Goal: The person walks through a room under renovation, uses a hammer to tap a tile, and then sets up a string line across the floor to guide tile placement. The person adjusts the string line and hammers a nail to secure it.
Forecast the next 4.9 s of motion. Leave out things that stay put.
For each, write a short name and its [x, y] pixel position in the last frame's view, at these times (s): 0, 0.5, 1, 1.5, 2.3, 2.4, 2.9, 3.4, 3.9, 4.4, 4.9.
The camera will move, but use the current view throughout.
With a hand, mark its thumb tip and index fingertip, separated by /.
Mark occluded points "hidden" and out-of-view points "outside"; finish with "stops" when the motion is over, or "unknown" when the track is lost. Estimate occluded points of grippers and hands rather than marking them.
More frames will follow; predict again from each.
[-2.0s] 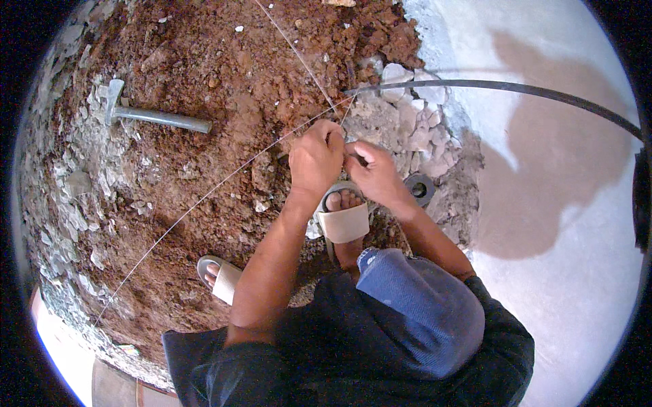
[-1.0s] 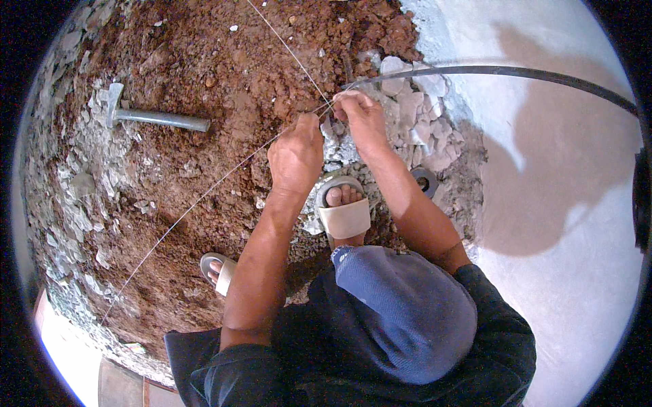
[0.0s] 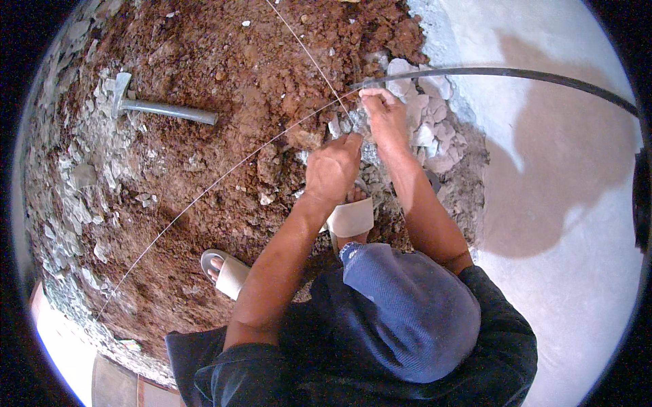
left hand: [355, 148]/[355, 144] [308, 118]/[307, 112] [326, 109]/[325, 107] [323, 112]/[313, 100] [329, 92]/[311, 95] [332, 91]/[311, 94] [314, 112]/[310, 111] [312, 116]/[313, 114] [319, 112]/[318, 107] [314, 118]/[307, 119] [312, 115]/[306, 114]
right hand: [363, 98]/[360, 95] [367, 101]/[361, 96] [362, 117]/[356, 111] [358, 129]/[351, 122] [359, 128]/[353, 121] [358, 127]/[352, 120] [357, 128]/[351, 121] [351, 133]/[346, 126] [347, 145]/[343, 137] stops

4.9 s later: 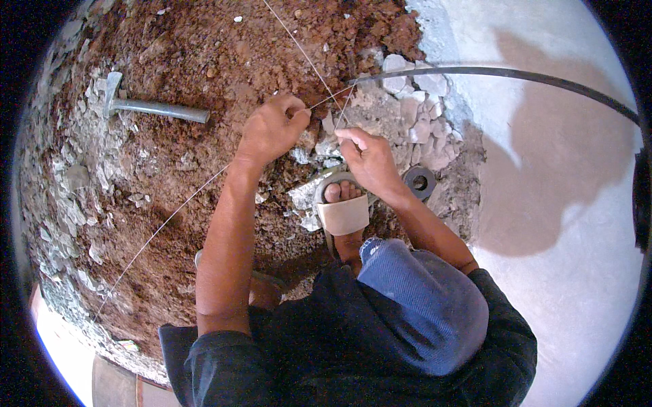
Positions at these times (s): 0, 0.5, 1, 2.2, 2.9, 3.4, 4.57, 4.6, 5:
white string line: [216, 176] [227, 174] [227, 177] [223, 170] [213, 179] [180, 213] [206, 196] [208, 195] [213, 185]
left hand: [305, 112]/[300, 110] [322, 109]/[323, 106] [316, 110]/[317, 108] [306, 108]/[305, 107] [313, 108]/[312, 101] [356, 125]/[361, 129] [370, 157]/[367, 150] [372, 158]/[368, 152] [314, 130]/[305, 119]
right hand: [344, 142]/[338, 133] [347, 143]/[342, 135] [348, 138]/[342, 130] [335, 159]/[327, 152] [329, 174]/[323, 171] [363, 159]/[360, 150] [365, 101]/[360, 98] stops

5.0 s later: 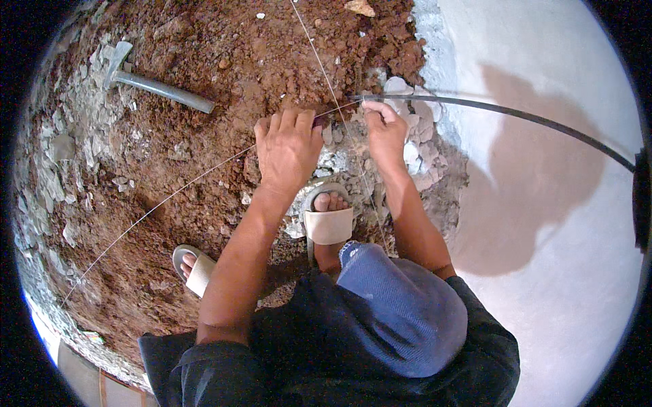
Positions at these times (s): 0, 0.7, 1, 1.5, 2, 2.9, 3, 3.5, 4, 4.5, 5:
white string line: [209, 171] [211, 170] [214, 171] [214, 169] [211, 170] [226, 163] [225, 163] [220, 163] [216, 168] [218, 164] [220, 164]
left hand: [319, 132]/[312, 121] [313, 125]/[306, 116] [311, 125]/[309, 118] [318, 119]/[318, 111] [360, 85]/[350, 81] [341, 107]/[337, 107] [350, 126]/[349, 123] [352, 141]/[350, 130] [315, 135]/[297, 120] [313, 119]/[308, 96] [354, 96]/[351, 94]
right hand: [369, 112]/[364, 107] [368, 112]/[363, 107] [367, 115]/[362, 106] [366, 122]/[359, 112] [386, 89]/[383, 83] [391, 108]/[382, 112] [372, 115]/[359, 119] [363, 117]/[357, 114] [366, 118]/[358, 115] [362, 117]/[356, 114] [349, 123]/[345, 123]

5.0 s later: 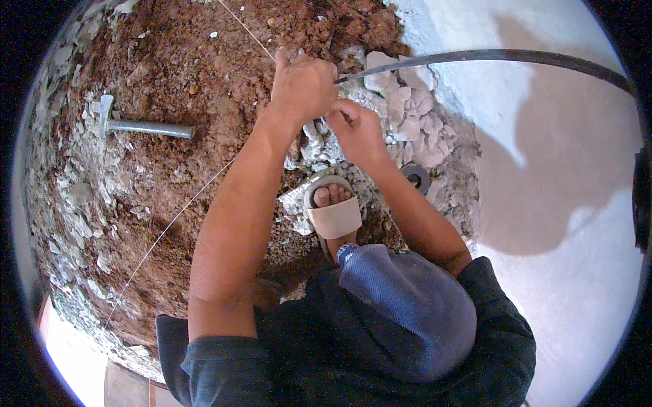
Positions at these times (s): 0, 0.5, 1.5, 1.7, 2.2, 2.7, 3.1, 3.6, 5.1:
white string line: [211, 181] [189, 205] [178, 217] [175, 222] [173, 223] [176, 217] [178, 215] [176, 218] [167, 229]
right hand: [328, 113]/[325, 114] [344, 116]/[346, 108] [282, 145]/[284, 139] [298, 128]/[300, 123] [321, 103]/[321, 103] [293, 118]/[294, 114] [291, 118]/[291, 116] [302, 116]/[301, 113] [325, 94]/[319, 95]

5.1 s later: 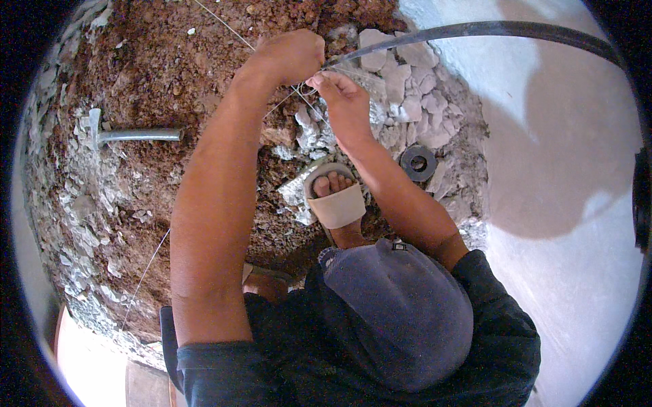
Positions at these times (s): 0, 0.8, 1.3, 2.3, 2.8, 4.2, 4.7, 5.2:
white string line: [166, 235] [166, 236] [166, 234] [162, 243] [162, 242] [172, 226] [206, 182] [201, 183]
left hand: [312, 62]/[309, 62] [313, 59]/[314, 61] [314, 59]/[308, 60] [312, 52]/[311, 58] [311, 51]/[312, 56] [311, 58]/[312, 57] [319, 84]/[318, 71] [310, 86]/[308, 64]
right hand: [316, 80]/[311, 81] [316, 89]/[320, 80] [316, 84]/[321, 79] [317, 89]/[319, 80] [314, 83]/[319, 77] [339, 72]/[333, 66] [340, 68]/[338, 66] [344, 64]/[342, 60]

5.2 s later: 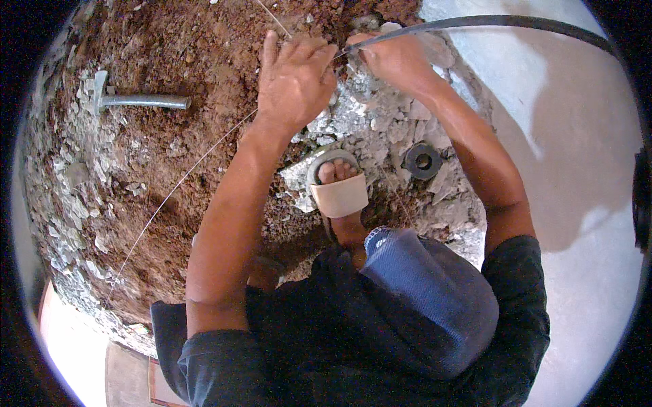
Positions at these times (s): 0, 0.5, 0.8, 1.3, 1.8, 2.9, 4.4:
left hand: [329, 69]/[330, 47] [280, 137]/[277, 125] [270, 128]/[270, 118] [253, 115]/[265, 113] [260, 116]/[271, 115] [256, 109]/[272, 118] outside/[169, 386]
right hand: [365, 53]/[362, 49] [410, 50]/[411, 41] [366, 84]/[372, 81] [370, 88]/[381, 84] [375, 88]/[383, 84] [379, 85]/[386, 83] [214, 92]/[216, 70]

